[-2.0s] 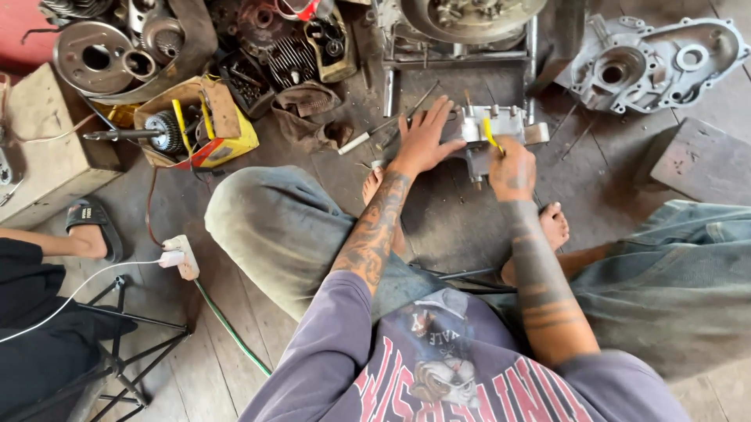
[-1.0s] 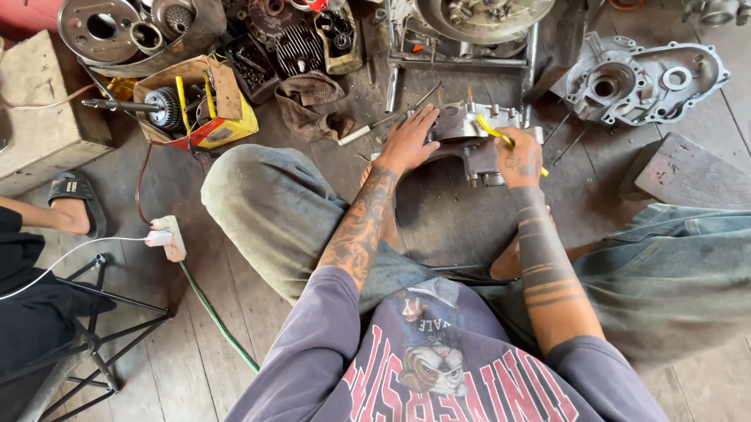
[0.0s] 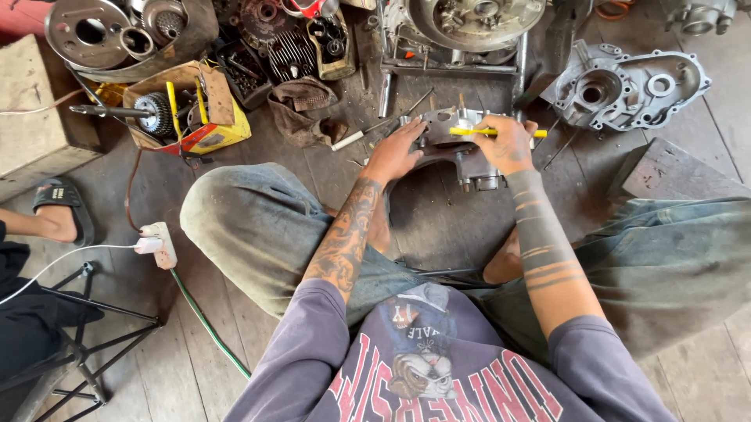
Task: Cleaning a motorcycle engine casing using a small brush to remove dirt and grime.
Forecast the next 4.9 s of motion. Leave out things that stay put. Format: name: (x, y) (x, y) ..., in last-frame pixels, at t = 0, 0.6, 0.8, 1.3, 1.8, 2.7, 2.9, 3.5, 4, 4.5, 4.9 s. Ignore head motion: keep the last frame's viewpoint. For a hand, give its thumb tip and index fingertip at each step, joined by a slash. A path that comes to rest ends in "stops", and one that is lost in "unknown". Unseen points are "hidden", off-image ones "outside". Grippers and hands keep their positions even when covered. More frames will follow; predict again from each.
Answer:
small yellow-handled brush: (495, 132) (493, 135) (491, 139) (490, 129) (489, 118) (458, 127) (477, 125) (487, 131) (493, 136) (521, 134) (504, 130)
grey engine casing half with studs and curved arm: (455, 143) (451, 144) (451, 145) (449, 143) (447, 142) (425, 150) stops
left hand: (420, 153)/(424, 122) (415, 151)/(421, 123) (417, 152)/(422, 123) (414, 155)/(420, 126) (406, 163)/(415, 134) (361, 126)/(355, 93) (358, 107)/(350, 75) (418, 109)/(409, 78) (463, 111)/(458, 96) (473, 117)/(466, 98) (438, 130)/(438, 131)
right hand: (475, 138)/(475, 132) (470, 139)/(473, 133) (470, 139)/(472, 134) (470, 132)/(470, 126) (473, 121)/(471, 119) (445, 138)/(444, 135) (465, 131)/(461, 133) (469, 142)/(473, 136) (466, 144)/(479, 136) (494, 131)/(507, 144) (484, 145)/(487, 138)

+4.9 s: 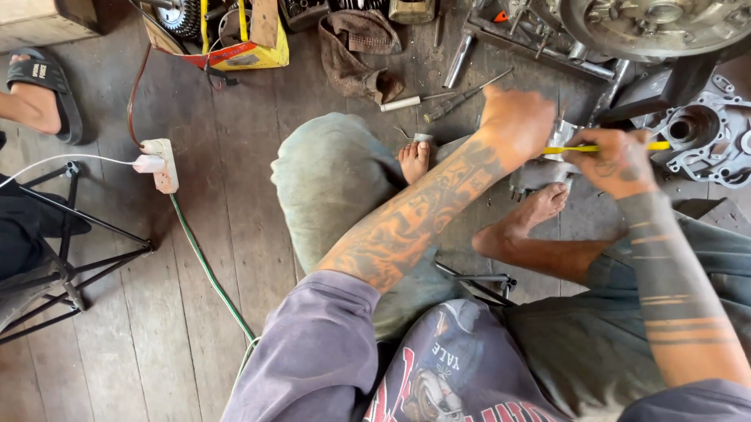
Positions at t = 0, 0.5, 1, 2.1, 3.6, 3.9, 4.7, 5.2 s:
small yellow-handled brush: (600, 149) (614, 159) (595, 165) (620, 172) (598, 168) (598, 170) (564, 183) (605, 172)
left hand: (531, 131)/(529, 132) (478, 153)/(481, 134) (474, 162)/(479, 139) (473, 156)/(457, 135) (480, 159)/(460, 141) (475, 155)/(457, 138) (492, 159)/(464, 130) (488, 161)/(461, 133)
right hand: (569, 158)/(574, 150) (585, 167)/(589, 161) (564, 174)/(569, 167) (586, 176)/(593, 172) (567, 174)/(573, 172) (567, 182)/(571, 177) (537, 191)/(540, 184) (576, 175)/(579, 170)

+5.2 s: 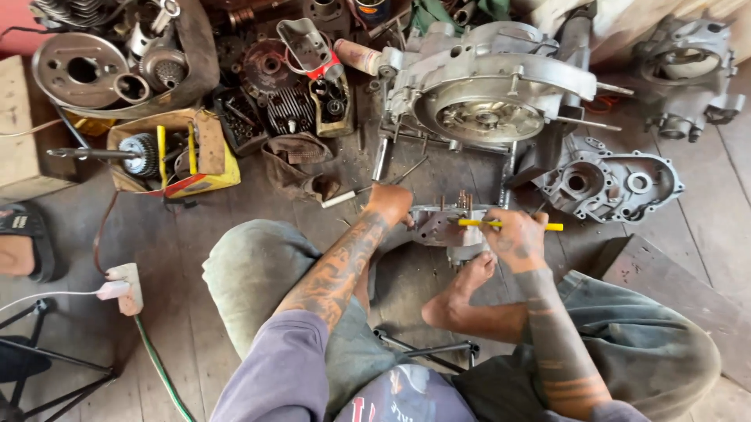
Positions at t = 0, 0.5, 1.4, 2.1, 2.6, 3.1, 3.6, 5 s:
small yellow-handled brush: (507, 224) (491, 232) (490, 231) (503, 227) (478, 235) (490, 236) (495, 232) (502, 230)
right hand: (487, 229)/(488, 225) (470, 236)/(469, 229) (453, 245)/(454, 239) (462, 240)/(463, 235) (453, 242)/(455, 236) (463, 238)/(468, 231) (469, 237)/(474, 237) (471, 233)/(477, 229)

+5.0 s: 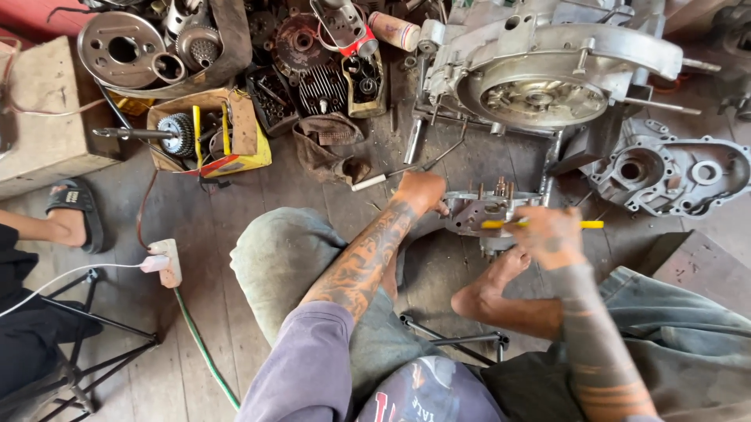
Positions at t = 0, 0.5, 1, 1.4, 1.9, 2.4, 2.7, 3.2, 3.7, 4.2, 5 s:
small yellow-handled brush: (539, 225) (541, 227) (535, 228) (521, 231) (558, 227) (526, 225) (532, 230) (548, 225) (557, 224) (577, 226) (592, 232)
right hand: (504, 227)/(511, 222) (507, 231)/(520, 224) (503, 231)/(515, 227) (496, 232)/(503, 228) (526, 228)/(532, 228) (493, 227)/(502, 225) (500, 228)/(510, 228) (514, 223)/(521, 225) (527, 224)/(534, 225) (551, 229)/(554, 224) (560, 233)/(567, 232)

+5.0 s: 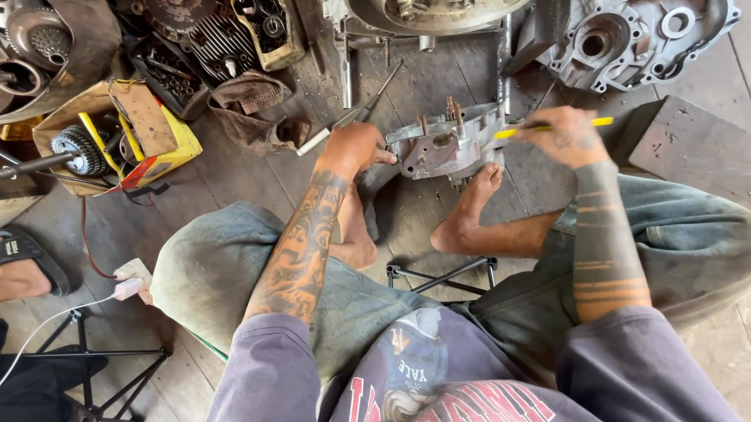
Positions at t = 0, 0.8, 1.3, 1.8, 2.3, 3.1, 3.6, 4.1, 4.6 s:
small yellow-handled brush: (549, 129) (499, 170) (489, 198) (484, 200) (474, 182) (468, 190) (466, 214) (478, 206) (473, 179)
left hand: (394, 164)/(378, 153) (392, 161)/(379, 112) (378, 158)/(381, 120) (381, 157)/(375, 122) (367, 150)/(377, 118) (368, 152)/(382, 128) (367, 143)/(376, 123) (368, 142)/(375, 123) (374, 150)/(373, 130)
right hand: (516, 140)/(524, 136) (488, 149)/(486, 158) (477, 177)/(480, 186) (476, 183)/(476, 190) (467, 172)/(475, 170) (462, 190)/(463, 190) (466, 179)/(492, 152) (471, 195)/(484, 175) (465, 166)/(468, 174)

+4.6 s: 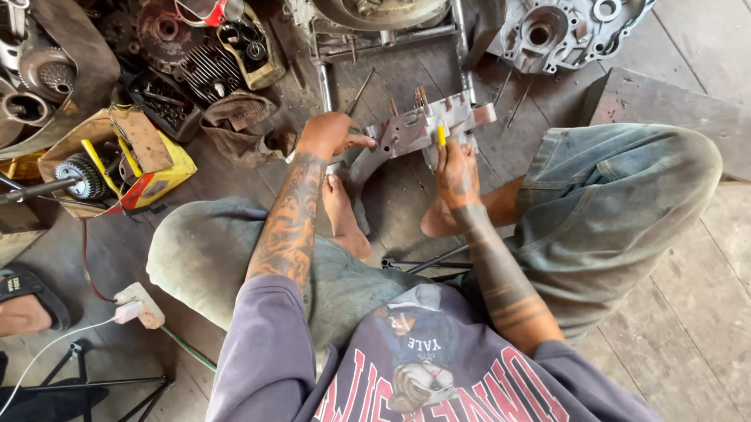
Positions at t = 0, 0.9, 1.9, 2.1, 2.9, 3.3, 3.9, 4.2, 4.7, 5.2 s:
small yellow-handled brush: (447, 159) (444, 167) (444, 149) (449, 166) (447, 141) (450, 138) (448, 167) (452, 159) (455, 153) (456, 142)
left hand: (353, 146)/(352, 128) (356, 146)/(354, 130) (354, 148)/(360, 132) (364, 147)/(358, 135) (374, 146)/(355, 138) (364, 151)/(358, 138) (359, 149)/(352, 139) (375, 148)/(354, 145) (373, 142)/(348, 141) (392, 136)/(367, 130)
right hand: (438, 147)/(442, 156) (437, 151)/(442, 157) (437, 139)/(441, 147) (441, 154)/(447, 161) (440, 135)/(444, 145) (443, 134)/(447, 143) (443, 153)/(446, 161) (447, 145)/(450, 151) (453, 146)/(455, 149) (450, 135)/(455, 144)

